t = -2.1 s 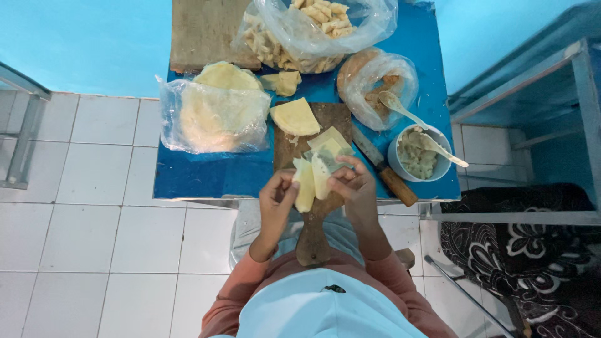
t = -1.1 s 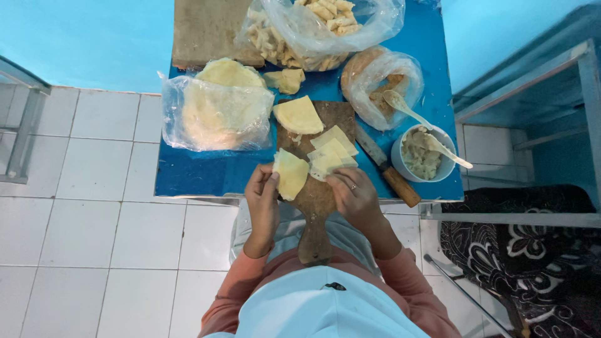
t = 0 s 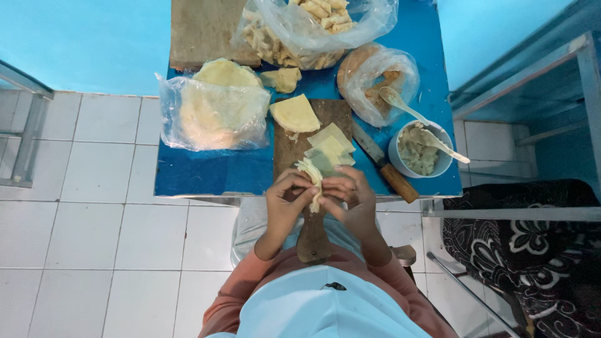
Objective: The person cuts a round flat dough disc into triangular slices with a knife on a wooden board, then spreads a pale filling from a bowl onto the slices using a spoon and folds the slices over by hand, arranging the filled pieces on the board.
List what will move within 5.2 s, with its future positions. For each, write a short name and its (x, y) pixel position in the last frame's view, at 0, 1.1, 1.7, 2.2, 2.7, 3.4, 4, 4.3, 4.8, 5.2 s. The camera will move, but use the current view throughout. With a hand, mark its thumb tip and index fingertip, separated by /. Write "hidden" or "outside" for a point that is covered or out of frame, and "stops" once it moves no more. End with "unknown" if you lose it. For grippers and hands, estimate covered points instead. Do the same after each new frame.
small stack of pale yellow dough wedges: (309, 181) (273, 173) (309, 180) (318, 184) (297, 178) (290, 111) stops
thin triangular dough slice: hidden hidden hidden (323, 190) (344, 173) (334, 204) (320, 190) (317, 194) (321, 199) (321, 199)
left hand: (317, 190)/(313, 187) (263, 175)/(264, 170) (313, 189)/(311, 185) (317, 193)/(314, 189) (273, 173)/(276, 174) (313, 174)/(310, 147) (302, 190)/(310, 182) (290, 196)/(304, 181) (304, 181)/(297, 173) (298, 184)/(293, 182)
right hand: (322, 200)/(338, 168) (331, 191)/(326, 179) (314, 202)/(330, 177) (331, 191)/(340, 168) (365, 173)/(371, 159) (338, 199)/(341, 180) (333, 212)/(325, 204) (335, 218)/(325, 214) (423, 152)/(402, 140) (404, 148)/(393, 141)

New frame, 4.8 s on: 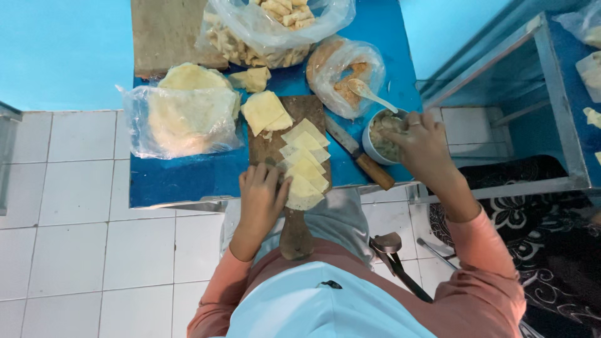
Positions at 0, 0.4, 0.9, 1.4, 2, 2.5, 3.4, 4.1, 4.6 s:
left hand: (289, 181)/(282, 174) (284, 184)/(279, 182) (285, 187)/(280, 177) (299, 206)/(300, 198) (298, 208)/(298, 200) (300, 195)/(297, 180) (304, 177)/(301, 160) (304, 169)/(299, 148) (309, 163)/(303, 144)
right hand: (403, 141)/(381, 131) (385, 139)/(373, 133) (404, 142)/(389, 138) (324, 191)/(305, 180) (326, 182)/(309, 179) (324, 175)/(311, 159) (331, 167)/(315, 148) (340, 149)/(319, 134) (331, 144)/(322, 126)

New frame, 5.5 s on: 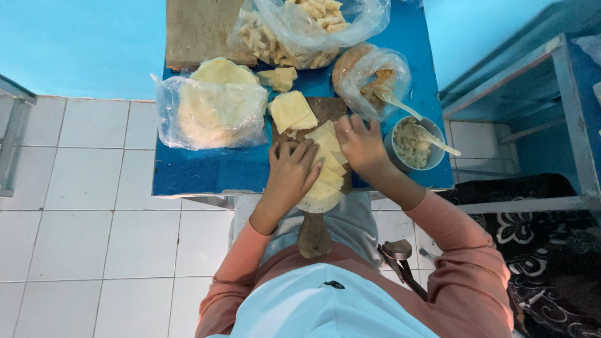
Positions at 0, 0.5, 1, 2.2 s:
pale plastic spoon with orange-brown crumbs: (394, 100) (394, 100) (394, 87) (369, 133)
left hand: (320, 165)/(316, 146) (319, 163)/(315, 146) (310, 169)/(308, 151) (297, 207)/(283, 200)
right hand: (343, 139)/(337, 120) (367, 132)/(356, 116) (406, 91)/(415, 66) (395, 128)/(405, 107)

